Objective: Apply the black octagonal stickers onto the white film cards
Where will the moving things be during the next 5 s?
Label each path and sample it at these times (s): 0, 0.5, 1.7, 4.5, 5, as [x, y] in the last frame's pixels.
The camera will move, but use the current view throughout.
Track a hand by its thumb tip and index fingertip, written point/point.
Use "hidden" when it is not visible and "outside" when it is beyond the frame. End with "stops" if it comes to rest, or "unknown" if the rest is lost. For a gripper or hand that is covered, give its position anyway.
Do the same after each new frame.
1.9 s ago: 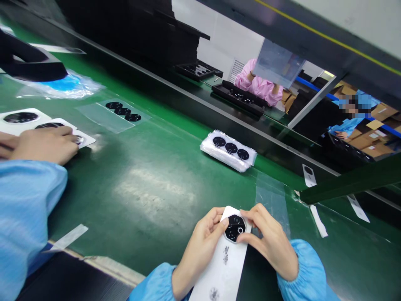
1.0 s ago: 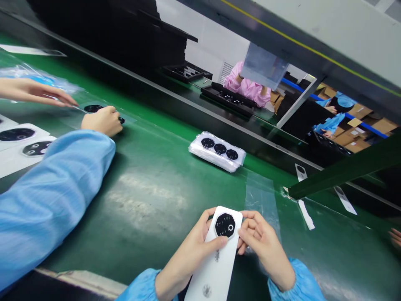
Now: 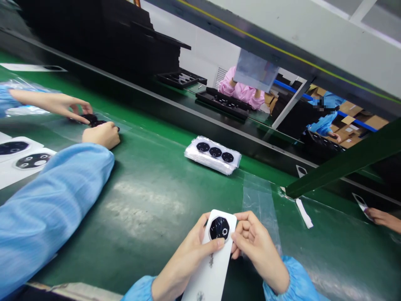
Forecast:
white film card with black sticker: [211, 258] [212, 257] [219, 269] [268, 161] [268, 161]
left hand: [229, 238]/[223, 220] [227, 234]/[225, 221] [228, 221]/[216, 235] [218, 168]/[218, 162] [226, 160]/[226, 153]
right hand: [230, 230]/[232, 223] [229, 229]/[232, 220] [228, 222]/[233, 231] unknown

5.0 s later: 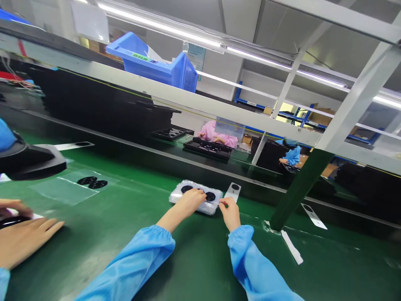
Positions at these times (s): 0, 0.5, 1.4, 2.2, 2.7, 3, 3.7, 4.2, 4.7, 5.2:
clear sheet of six black stickers: [200, 192] [199, 183] [197, 162] [250, 274] [236, 248] [233, 256] [237, 253] [228, 274] [216, 263] [230, 260]
right hand: [218, 201]/[218, 200] [219, 198]/[219, 197] [219, 207]/[212, 202] [251, 234]/[238, 227] [239, 228]/[238, 232] [235, 227]/[234, 232] [235, 234]/[231, 238] [231, 234]/[225, 232] [236, 230]/[233, 238] [242, 216]/[245, 223]

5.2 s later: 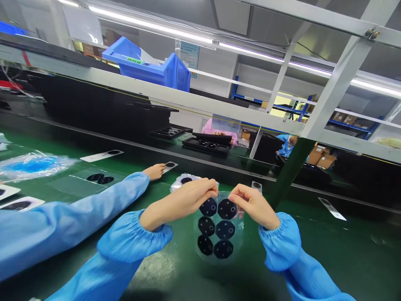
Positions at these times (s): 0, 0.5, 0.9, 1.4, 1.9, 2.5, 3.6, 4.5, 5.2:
clear sheet of six black stickers: [216, 227] [232, 223] [245, 232] [243, 228] stops
left hand: [215, 192]/[215, 199] [226, 191]/[228, 195] [239, 207]/[239, 208] unknown
right hand: [228, 196]/[231, 202] [245, 193]/[248, 201] [251, 210]/[256, 214] [250, 211]/[250, 213] [250, 211]/[252, 210] [239, 205]/[238, 208] [238, 202]/[238, 206] [236, 203]/[235, 206] [236, 202]/[235, 205]

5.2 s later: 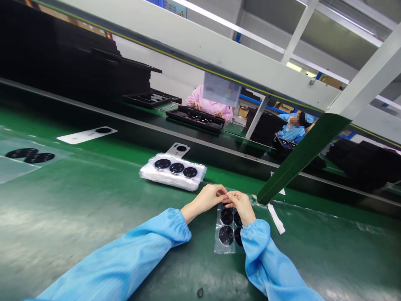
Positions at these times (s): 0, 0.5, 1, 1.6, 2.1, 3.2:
clear protective film: hidden hidden hidden hidden [228, 207] [235, 219]
left hand: [229, 196]/[228, 193] [229, 196]/[228, 192] [229, 196]/[228, 192] [227, 194]/[226, 189] [225, 190]/[225, 184] unknown
right hand: [226, 192]/[224, 195] [226, 191]/[225, 196] [226, 192]/[225, 196] [224, 193]/[224, 196] [237, 213]/[234, 214] [247, 233]/[237, 232]

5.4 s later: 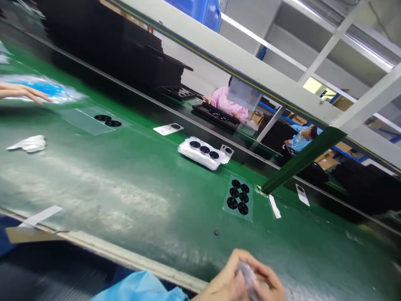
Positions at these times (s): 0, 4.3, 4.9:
right hand: [239, 273]/[238, 258] [236, 223]/[227, 221] [215, 222]/[208, 222]

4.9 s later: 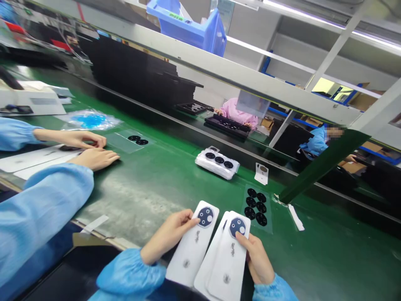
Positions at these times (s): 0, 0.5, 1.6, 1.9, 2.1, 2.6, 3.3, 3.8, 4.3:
white film card: [195, 243] [185, 238] stops
white film card: hidden hidden [213, 239] [212, 247] stops
white film card: [211, 258] [211, 252] [239, 260] [237, 250] stops
white film card: [231, 257] [234, 255] [267, 273] stops
left hand: [202, 219]/[194, 228] [190, 224]/[191, 221] [223, 289]/[234, 275] outside/[260, 278] [270, 292]/[268, 270] [269, 284]/[267, 268] [267, 281]/[268, 270] [268, 280]/[266, 263] [267, 281]/[265, 266]
right hand: [236, 231]/[229, 232] [241, 228]/[238, 231] [274, 247]/[277, 242] [284, 246]/[281, 249] [277, 244]/[277, 249] [273, 245]/[268, 247] [271, 244]/[267, 247] stops

